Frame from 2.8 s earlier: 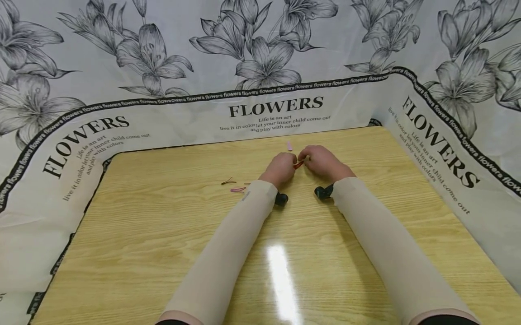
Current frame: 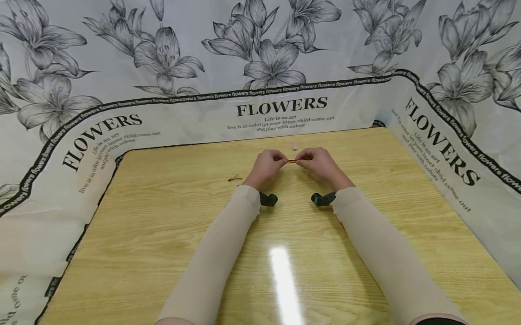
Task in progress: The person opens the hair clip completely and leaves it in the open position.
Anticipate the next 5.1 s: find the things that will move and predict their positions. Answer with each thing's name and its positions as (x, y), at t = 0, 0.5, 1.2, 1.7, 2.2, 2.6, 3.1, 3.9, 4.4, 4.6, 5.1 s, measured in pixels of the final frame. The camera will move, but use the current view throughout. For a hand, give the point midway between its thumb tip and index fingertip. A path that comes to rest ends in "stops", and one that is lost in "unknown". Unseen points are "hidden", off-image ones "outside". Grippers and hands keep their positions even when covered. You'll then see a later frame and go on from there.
orange-brown hair clip: (291, 161) (282, 163) (272, 168) (270, 170) (268, 169) (267, 170) (269, 171) (270, 174) (271, 177) (272, 179) (271, 181)
left hand: (295, 161) (286, 163) (276, 168) (274, 170) (272, 170) (272, 171) (272, 172) (273, 174) (274, 178) (274, 179) (274, 182)
right hand: (304, 161) (295, 163) (286, 169) (283, 170) (281, 170) (280, 171) (281, 172) (283, 173) (284, 176) (284, 178) (284, 181)

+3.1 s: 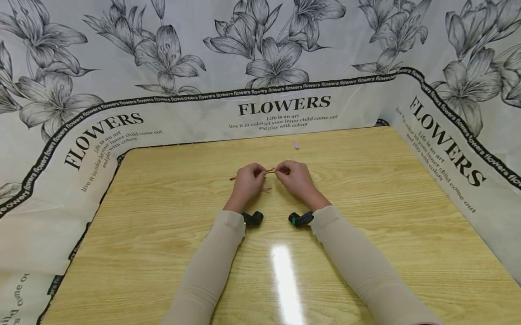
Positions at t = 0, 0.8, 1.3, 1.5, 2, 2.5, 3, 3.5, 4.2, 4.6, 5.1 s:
orange-brown hair clip: (271, 171) (272, 174) (273, 177) (274, 179) stops
left hand: (274, 172) (275, 173) (276, 177) (276, 179) (276, 182) (276, 182) (276, 182) (276, 181) (278, 177) (283, 170) (285, 160)
right hand: (284, 171) (285, 173) (286, 176) (286, 178) (286, 180) (285, 182) (285, 182) (285, 181) (284, 175) (289, 169) (297, 156)

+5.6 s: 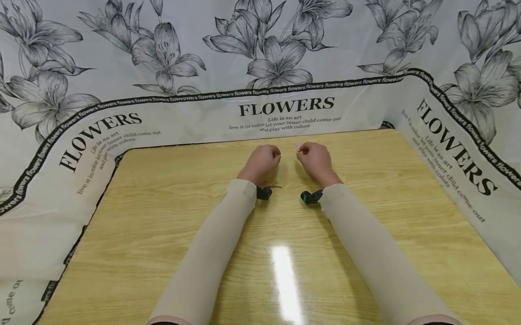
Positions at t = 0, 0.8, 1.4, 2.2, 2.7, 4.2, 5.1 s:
light pink hair clip: (298, 146) (299, 147) (298, 148) (292, 148) (294, 151) (292, 151) (287, 155)

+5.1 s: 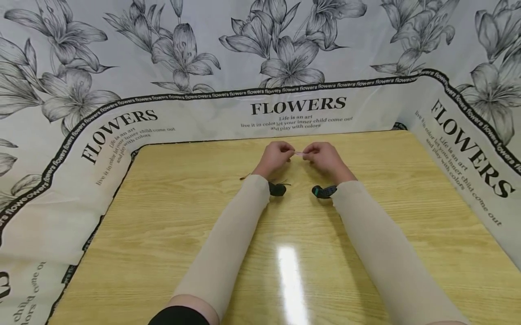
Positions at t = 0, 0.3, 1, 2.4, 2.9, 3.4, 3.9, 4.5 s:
light pink hair clip: (298, 153) (294, 154) (283, 158) (274, 170) (275, 172) (275, 173) (272, 175) (268, 177)
left hand: (302, 152) (297, 153) (287, 157) (277, 170) (277, 173) (277, 175) (275, 174) (272, 177)
right hand: (311, 155) (307, 154) (296, 157) (287, 169) (288, 172) (288, 172) (286, 174) (283, 177)

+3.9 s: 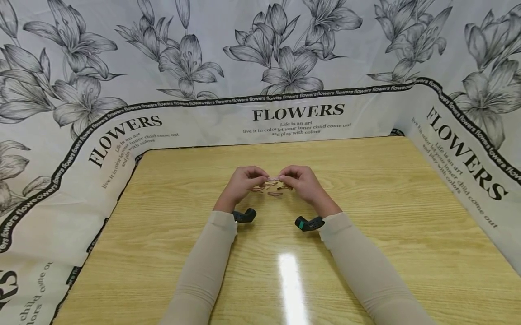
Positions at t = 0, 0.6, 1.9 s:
light pink hair clip: (274, 178) (269, 181) (265, 191)
left hand: (276, 178) (273, 180) (268, 194)
right hand: (286, 177) (283, 180) (277, 195)

